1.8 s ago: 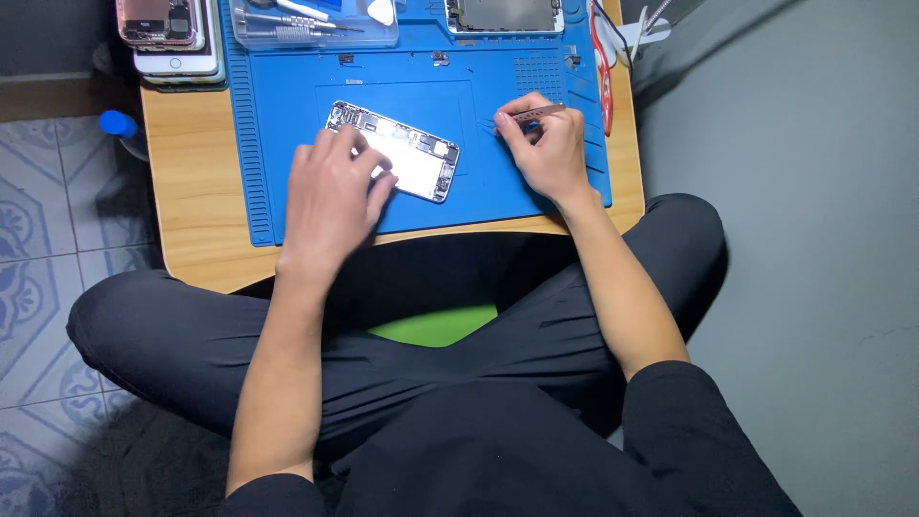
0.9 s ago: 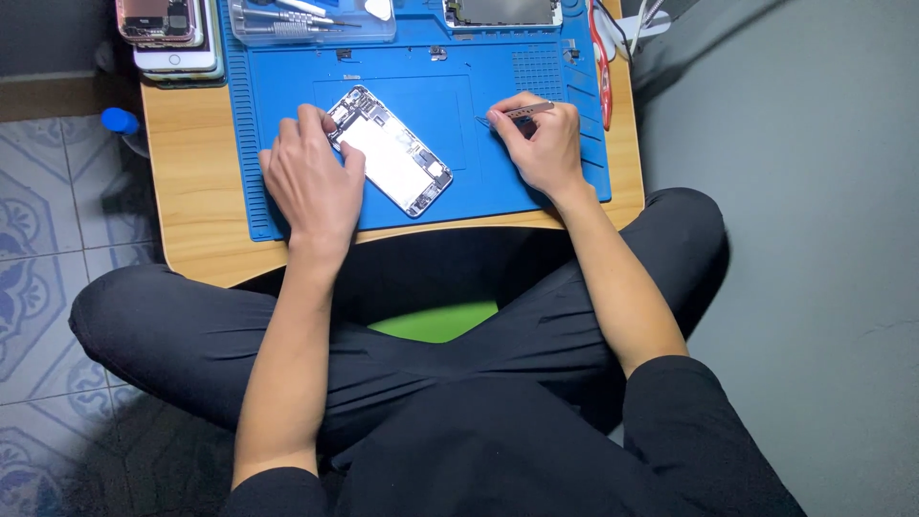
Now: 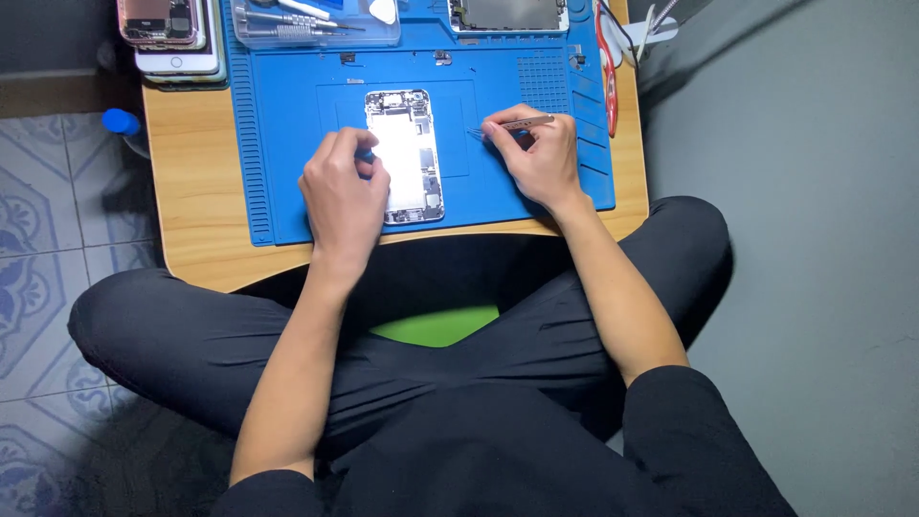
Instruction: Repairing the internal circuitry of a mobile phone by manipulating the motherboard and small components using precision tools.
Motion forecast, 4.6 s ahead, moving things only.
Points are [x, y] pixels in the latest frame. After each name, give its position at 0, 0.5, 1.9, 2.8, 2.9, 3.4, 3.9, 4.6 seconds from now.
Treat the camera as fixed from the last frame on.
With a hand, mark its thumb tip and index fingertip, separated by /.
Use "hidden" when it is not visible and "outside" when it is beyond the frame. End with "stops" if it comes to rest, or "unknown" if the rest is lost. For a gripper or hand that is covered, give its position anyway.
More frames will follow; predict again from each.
opened phone chassis with motherboard: [404, 157] [411, 160] [412, 159] [414, 159] [410, 157] [409, 156] [412, 151] [413, 139]
metal tweezers: [515, 125] [510, 127] [494, 134] [540, 104] [533, 116] [524, 114] [522, 104] [522, 104]
left hand: [368, 164]/[374, 146] [376, 170]/[381, 150] [381, 142]/[376, 127] [379, 158]/[375, 144] [374, 157]/[373, 140] [377, 172]/[371, 163] [372, 167]/[373, 165] [392, 164]/[382, 133]
right hand: [488, 122]/[482, 125] [484, 123]/[479, 127] [468, 130]/[472, 127] [528, 90]/[525, 85] [526, 93]/[520, 84] [502, 130]/[526, 77] [469, 159]/[472, 132] [440, 188]/[439, 157]

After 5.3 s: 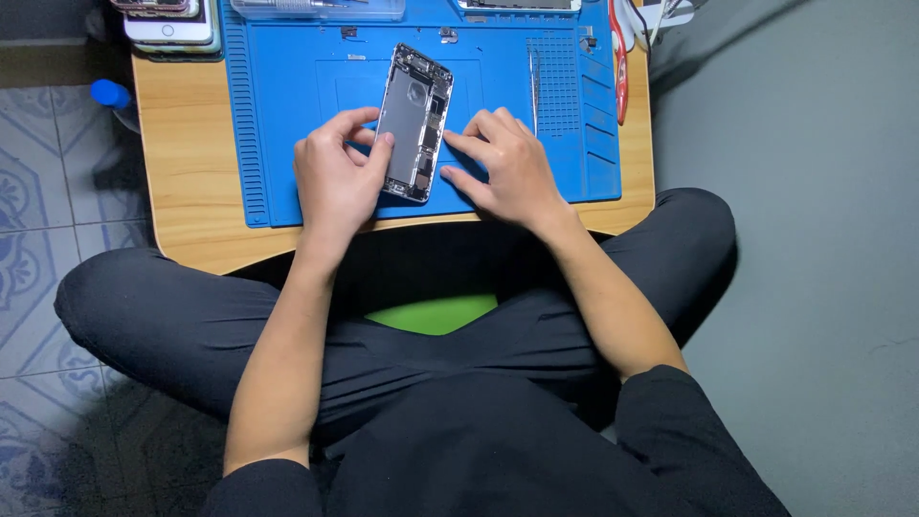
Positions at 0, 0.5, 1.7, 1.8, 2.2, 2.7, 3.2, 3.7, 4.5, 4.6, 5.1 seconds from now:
metal tweezers: [534, 92] [534, 92] [525, 122] [521, 123] [500, 90] [458, 74] [407, 77] [395, 78] [405, 79] [408, 83] [471, 158]
left hand: [384, 138]/[378, 113] [381, 141]/[378, 128] [411, 133]/[409, 101] [412, 132]/[411, 101] [414, 136]/[412, 99] [420, 137]/[407, 89] [418, 137]/[411, 91] [418, 136]/[409, 92] [418, 136]/[410, 92] [419, 136]/[410, 92] [425, 139]/[434, 123]
right hand: [445, 164]/[444, 140] [495, 103]/[495, 92] [530, 113]/[522, 110] [529, 111]/[519, 113] [506, 86]/[511, 78] [463, 76]/[468, 76] [421, 83]/[434, 79] [418, 83]/[436, 82] [422, 83]/[436, 82] [425, 85]/[437, 84] [468, 149]/[471, 145]

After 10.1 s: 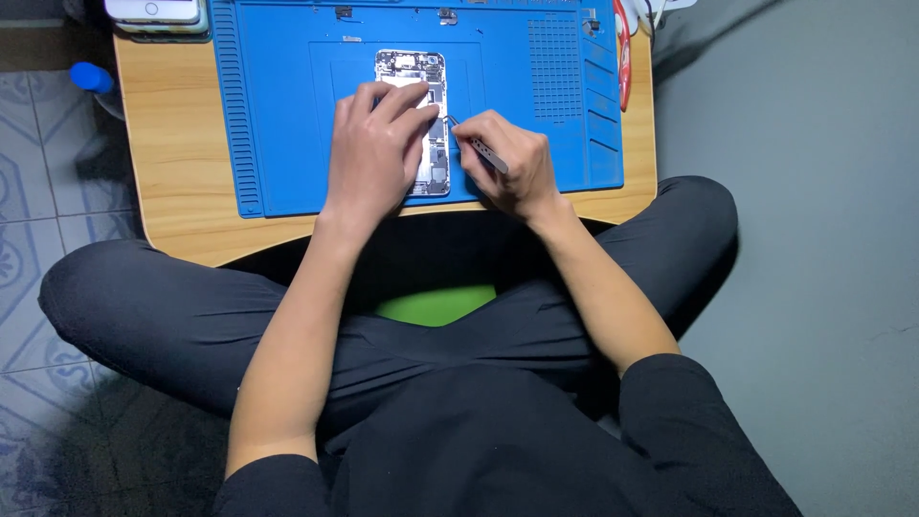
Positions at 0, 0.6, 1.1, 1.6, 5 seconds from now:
metal tweezers: [481, 148] [481, 150] [491, 142] [553, 99] [541, 91]
right hand: [461, 141]/[459, 135] [462, 141]/[460, 137] [470, 131]/[467, 126] [547, 84]/[545, 56] unknown

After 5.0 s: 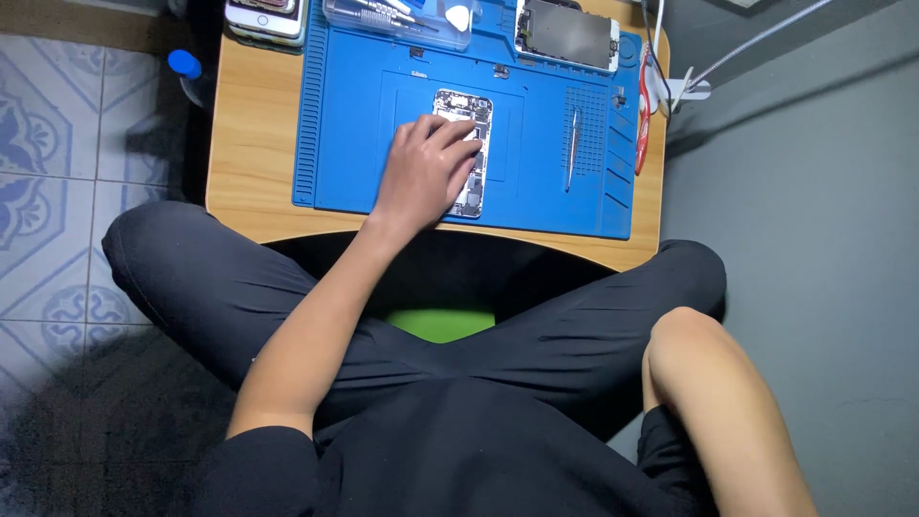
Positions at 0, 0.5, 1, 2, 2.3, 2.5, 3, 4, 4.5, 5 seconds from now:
blue precision screwdriver: [393, 4] [393, 4] [393, 4] outside [528, 96] [518, 127] [515, 130] [503, 133] [498, 135] [496, 137]

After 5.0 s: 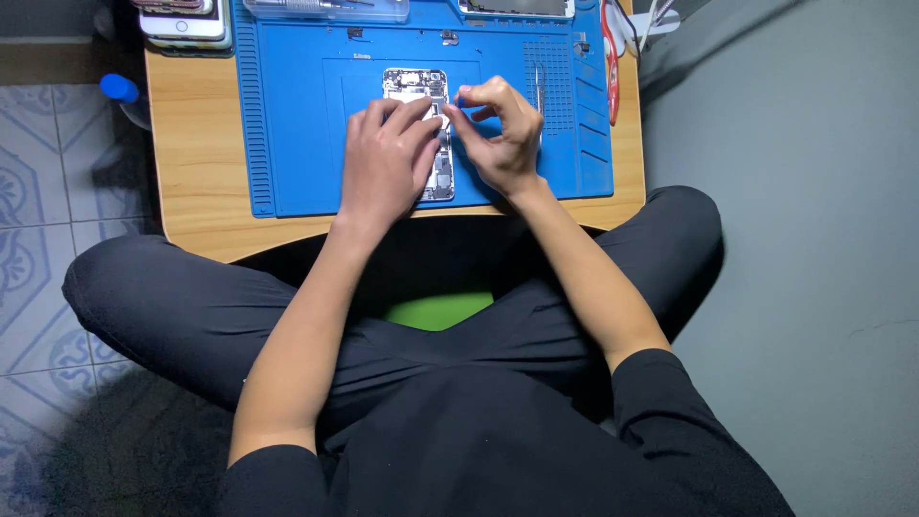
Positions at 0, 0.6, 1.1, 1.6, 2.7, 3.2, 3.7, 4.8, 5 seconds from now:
blue precision screwdriver: [457, 106] [457, 109] [475, 143] [503, 103] [481, 82] [471, 95] [466, 102] [453, 110] [452, 101]
right hand: [445, 107]/[460, 98] [436, 101]/[441, 100] [461, 145]/[470, 141] [484, 106]/[492, 96] [460, 94]/[488, 51] [455, 112]/[476, 75] [455, 116]/[473, 81] [446, 114]/[451, 106] [447, 111]/[446, 101]

